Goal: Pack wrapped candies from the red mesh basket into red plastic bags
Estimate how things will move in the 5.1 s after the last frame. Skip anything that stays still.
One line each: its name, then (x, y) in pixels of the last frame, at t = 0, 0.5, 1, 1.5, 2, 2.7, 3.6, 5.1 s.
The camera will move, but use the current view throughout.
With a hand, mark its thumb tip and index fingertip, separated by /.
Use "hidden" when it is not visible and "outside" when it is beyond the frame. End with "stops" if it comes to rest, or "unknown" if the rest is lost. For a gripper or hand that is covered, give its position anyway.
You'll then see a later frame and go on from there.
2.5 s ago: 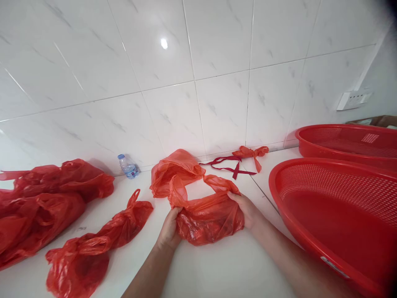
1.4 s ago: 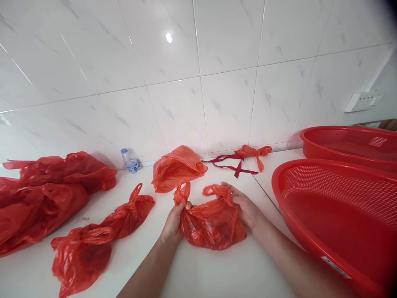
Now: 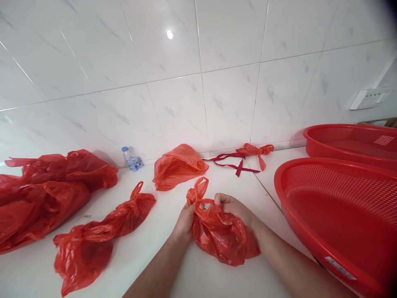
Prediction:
red plastic bag of candies: (222, 233) (225, 238) (230, 238) (229, 243) (229, 242) (226, 238) (231, 237) (235, 243)
left hand: (205, 204)/(202, 205) (214, 208)/(216, 205) (218, 220)/(214, 198) (207, 208)/(208, 213) (204, 207)/(205, 213) (209, 210)/(210, 214) (212, 214)/(217, 215) (258, 274)/(258, 240)
right hand: (217, 209)/(219, 207) (213, 208)/(209, 200) unknown

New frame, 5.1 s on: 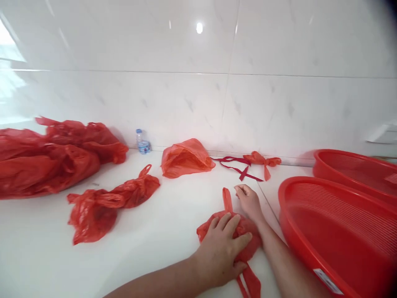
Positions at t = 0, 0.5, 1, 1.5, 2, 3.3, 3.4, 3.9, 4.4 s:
red plastic bag of candies: (231, 236) (174, 219) (112, 194) (98, 196) (82, 205) stops
knotted red plastic bag: (93, 216) (93, 216) (93, 216) (93, 216) (65, 232) (77, 225) (77, 226) (77, 230) (79, 235)
left hand: (246, 267)/(252, 238) (184, 209)/(194, 206) (137, 196)/(131, 182) (114, 197)/(119, 187) (65, 249)/(59, 220) (118, 208)/(119, 203) (118, 209)/(120, 204) (117, 216)/(123, 211) (172, 235)/(180, 220)
right hand: (236, 187)/(235, 191) (234, 193)/(232, 193) (233, 196)/(230, 195) (233, 197)/(230, 197) (231, 200)/(228, 200) (231, 202)/(228, 204) (231, 202)/(228, 204) (230, 196)/(228, 198) (230, 196)/(228, 197)

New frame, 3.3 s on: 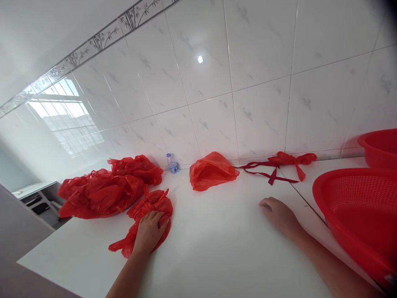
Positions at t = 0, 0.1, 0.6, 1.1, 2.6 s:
left hand: (165, 219)/(165, 215) (165, 220)/(165, 216) (166, 225)/(169, 221) (212, 241)/(216, 227) (197, 180)/(201, 182)
right hand: (263, 207)/(261, 209) (264, 207)/(261, 209) (261, 201)/(260, 204) (261, 201)/(260, 203) (227, 203)/(221, 194)

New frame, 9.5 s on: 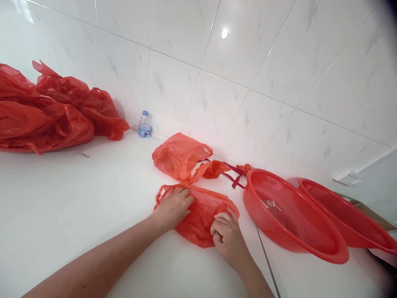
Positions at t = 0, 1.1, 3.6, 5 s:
thin red plastic bag with handles: (200, 215) (201, 212) (210, 220) (208, 217)
handful of red and white wrapped candies: (271, 205) (271, 205) (289, 224) (193, 203)
left hand: (190, 209)/(193, 208) (195, 212)/(200, 216) (178, 192)/(182, 181) (179, 194)/(182, 185)
right hand: (222, 235)/(214, 239) (214, 216)/(212, 206) (296, 229)/(285, 221) unknown

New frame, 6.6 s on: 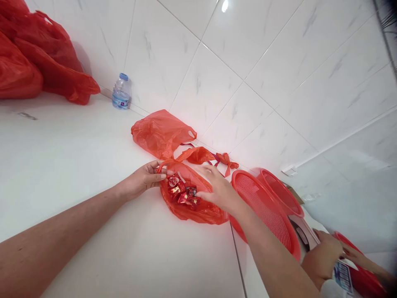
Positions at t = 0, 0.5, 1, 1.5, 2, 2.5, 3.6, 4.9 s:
thin red plastic bag with handles: (194, 197) (192, 196) (193, 199) (195, 198) (196, 201) (233, 180) (196, 215) (191, 201)
red mesh basket: (264, 214) (265, 215) (265, 216) (271, 222) stops
left hand: (168, 175)/(168, 168) (168, 176)/(167, 170) (166, 179)/(168, 171) (163, 177)/(164, 172) (184, 175)/(172, 180) (245, 114)/(240, 106) unknown

